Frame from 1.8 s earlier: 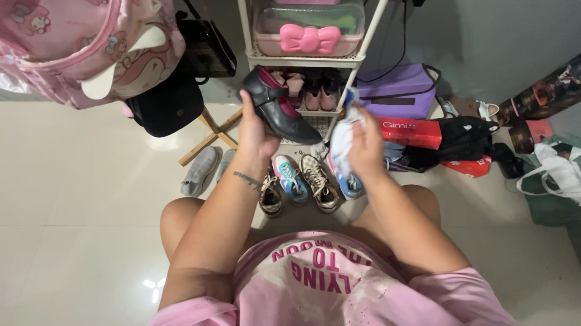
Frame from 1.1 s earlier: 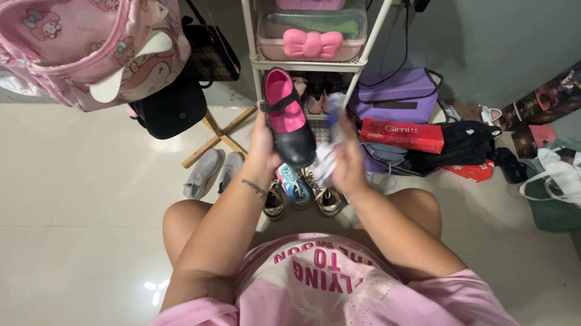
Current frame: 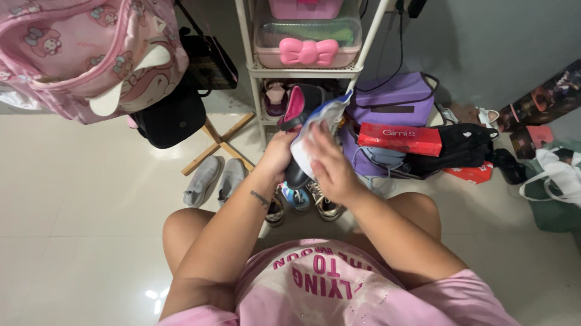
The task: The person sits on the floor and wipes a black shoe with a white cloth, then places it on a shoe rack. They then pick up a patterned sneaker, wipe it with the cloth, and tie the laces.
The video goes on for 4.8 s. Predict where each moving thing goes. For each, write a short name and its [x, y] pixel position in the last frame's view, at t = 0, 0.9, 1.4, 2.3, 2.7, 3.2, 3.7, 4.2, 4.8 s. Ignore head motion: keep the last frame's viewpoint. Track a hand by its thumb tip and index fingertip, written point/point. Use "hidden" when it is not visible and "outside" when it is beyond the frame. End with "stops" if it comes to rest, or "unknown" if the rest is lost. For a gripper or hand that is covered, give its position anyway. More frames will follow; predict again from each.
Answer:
black strap shoe with pink lining: [298, 127] [302, 165] [298, 127] [301, 121] [289, 115] [326, 121] [336, 140] [330, 149] [337, 151]
white and blue cloth: [318, 129] [327, 111] [325, 116] [317, 124] [316, 133] [362, 106] [382, 100] [362, 84] [359, 110]
left hand: [300, 133]/[310, 132] [296, 126]/[319, 133] [280, 109]/[305, 120] [289, 110]/[300, 107] [272, 107]/[296, 109] [278, 131]/[310, 125] [308, 163]/[319, 137] [320, 171]/[322, 144] [324, 179]/[334, 154]
right hand: [312, 158]/[305, 134] [311, 162]/[308, 132] [325, 141]/[323, 122] [321, 143]/[307, 127] [301, 175]/[295, 156] [366, 108]/[376, 99] [391, 96]/[396, 85] [343, 132]/[331, 109] [363, 101]/[357, 107]

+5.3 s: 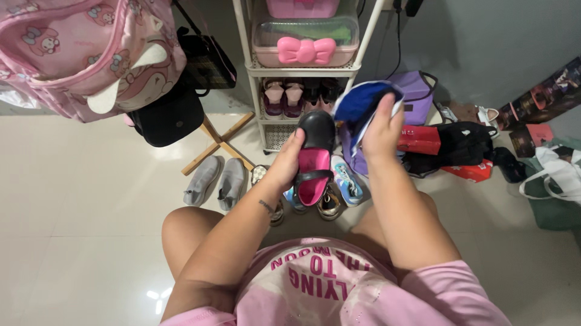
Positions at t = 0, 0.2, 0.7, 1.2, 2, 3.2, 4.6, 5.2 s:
black strap shoe with pink lining: [315, 157] [322, 174] [313, 149] [315, 147] [296, 138] [291, 117] [274, 114] [274, 114]
white and blue cloth: [361, 109] [320, 114] [336, 115] [332, 112] [300, 107] [350, 111] [324, 129] [309, 129]
left hand: [299, 130]/[316, 128] [310, 129]/[323, 120] [288, 119]/[321, 131] [293, 117]/[322, 128] [273, 108]/[304, 110] [266, 95]/[275, 87] [248, 87]/[275, 90] [242, 96]/[280, 97]
right hand: [376, 90]/[364, 96] [322, 125]/[317, 110] [346, 123]/[333, 102] [336, 112]/[323, 87] [323, 123]/[314, 113] [344, 121]/[346, 100] [320, 154]/[314, 125] [317, 156]/[302, 132]

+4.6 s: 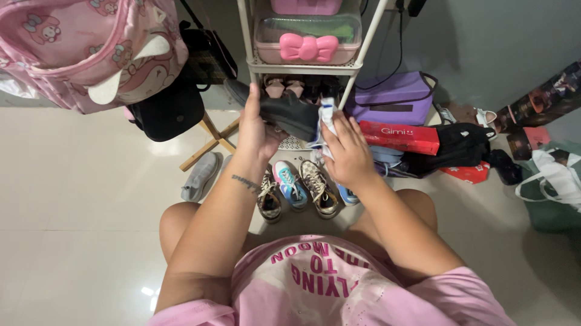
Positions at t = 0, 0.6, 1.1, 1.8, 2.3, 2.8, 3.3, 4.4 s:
black strap shoe with pink lining: [277, 110] [277, 111] [272, 99] [291, 115] [299, 99] [309, 114] [317, 121] [330, 139]
white and blue cloth: [326, 127] [311, 126] [290, 111] [346, 108] [311, 129] [351, 119] [362, 71] [350, 100]
left hand: [252, 83]/[278, 87] [245, 92]/[283, 94] [268, 97]/[306, 91] [270, 103]/[302, 101] [276, 109]/[309, 107] [298, 137]/[307, 107] [302, 143]/[304, 106] [329, 161]/[317, 116]
right hand: [322, 152]/[316, 123] [319, 154]/[305, 129] [297, 137]/[288, 108] [346, 106]/[340, 97] [315, 151]/[311, 121] [346, 137]/[352, 111] [355, 91]/[357, 58] [348, 86]/[351, 79]

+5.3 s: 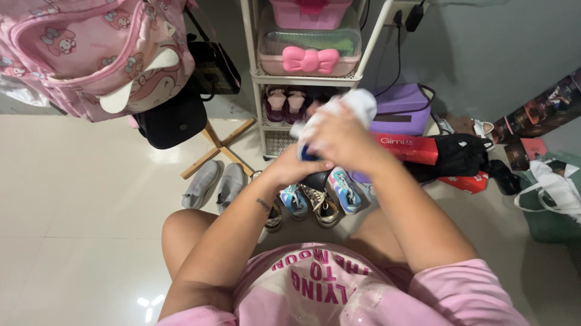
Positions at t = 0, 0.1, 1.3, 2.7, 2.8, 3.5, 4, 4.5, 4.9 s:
black strap shoe with pink lining: [317, 168] [317, 168] [329, 141] [285, 107] [280, 111] [292, 123] [290, 122] [308, 128] [317, 137]
white and blue cloth: [340, 113] [340, 113] [348, 102] [297, 118] [309, 133] [300, 135] [346, 148] [338, 125] [348, 113]
left hand: [330, 167]/[328, 153] [331, 168]/[332, 150] [309, 145]/[324, 143] [285, 117]/[282, 109] [277, 113]/[292, 111] [289, 126]/[302, 129] [267, 119]/[299, 119] [290, 124]/[313, 126] [298, 129]/[323, 134]
right hand: [320, 140]/[310, 128] [322, 149]/[310, 138] [374, 110]/[350, 100] [306, 145]/[300, 117] [307, 159]/[298, 134] [306, 155]/[298, 129] [340, 161]/[341, 140] [343, 131]/[333, 121] [346, 124]/[337, 117]

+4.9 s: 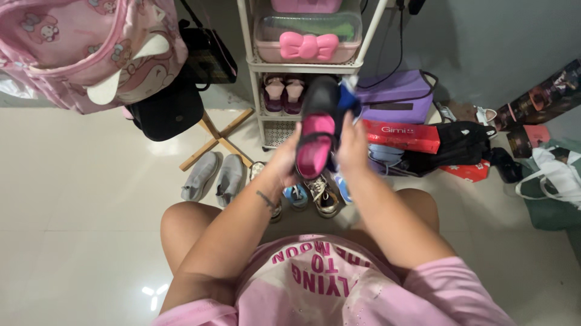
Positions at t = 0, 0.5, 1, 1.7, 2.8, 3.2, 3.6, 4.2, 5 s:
black strap shoe with pink lining: [317, 129] [324, 150] [323, 167] [322, 166] [318, 150] [303, 148] [320, 145] [322, 157] [292, 115]
white and blue cloth: [349, 104] [329, 90] [351, 111] [341, 98] [333, 104] [324, 113] [333, 96] [341, 112] [310, 138]
left hand: [297, 121]/[322, 127] [310, 134]/[322, 138] [318, 140]/[322, 137] [314, 137]/[324, 136] [303, 133]/[330, 150] [297, 129]/[319, 141] [302, 129]/[330, 143] [310, 135]/[331, 144] [274, 108]/[310, 113]
right hand: [346, 116]/[337, 108] [329, 119]/[323, 103] [329, 135]/[318, 125] [322, 143]/[310, 132] [334, 106]/[333, 96] [338, 127]/[349, 101] [335, 99]/[335, 79] [326, 126]/[319, 111] [311, 169]/[317, 143]

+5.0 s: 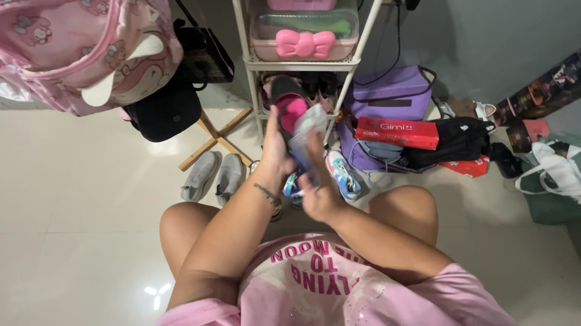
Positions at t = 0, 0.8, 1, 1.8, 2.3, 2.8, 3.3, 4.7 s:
black strap shoe with pink lining: [290, 113] [288, 112] [289, 121] [298, 144] [305, 174] [311, 147] [307, 135] [292, 116]
white and blue cloth: [309, 136] [303, 143] [323, 153] [315, 105] [344, 115] [331, 108] [333, 108] [329, 118]
left hand: [272, 107]/[309, 111] [268, 107]/[306, 113] [268, 111]/[298, 118] [294, 127]/[302, 118] [323, 174]/[322, 147] [316, 159]/[289, 116] [313, 141]/[289, 111] [293, 122]/[292, 123]
right hand: [309, 167]/[316, 141] [298, 174]/[292, 153] [340, 141]/[336, 133] [314, 131]/[308, 107] [303, 144]/[294, 139] [320, 135]/[307, 122] [332, 116]/[323, 101] [313, 126]/[327, 109]

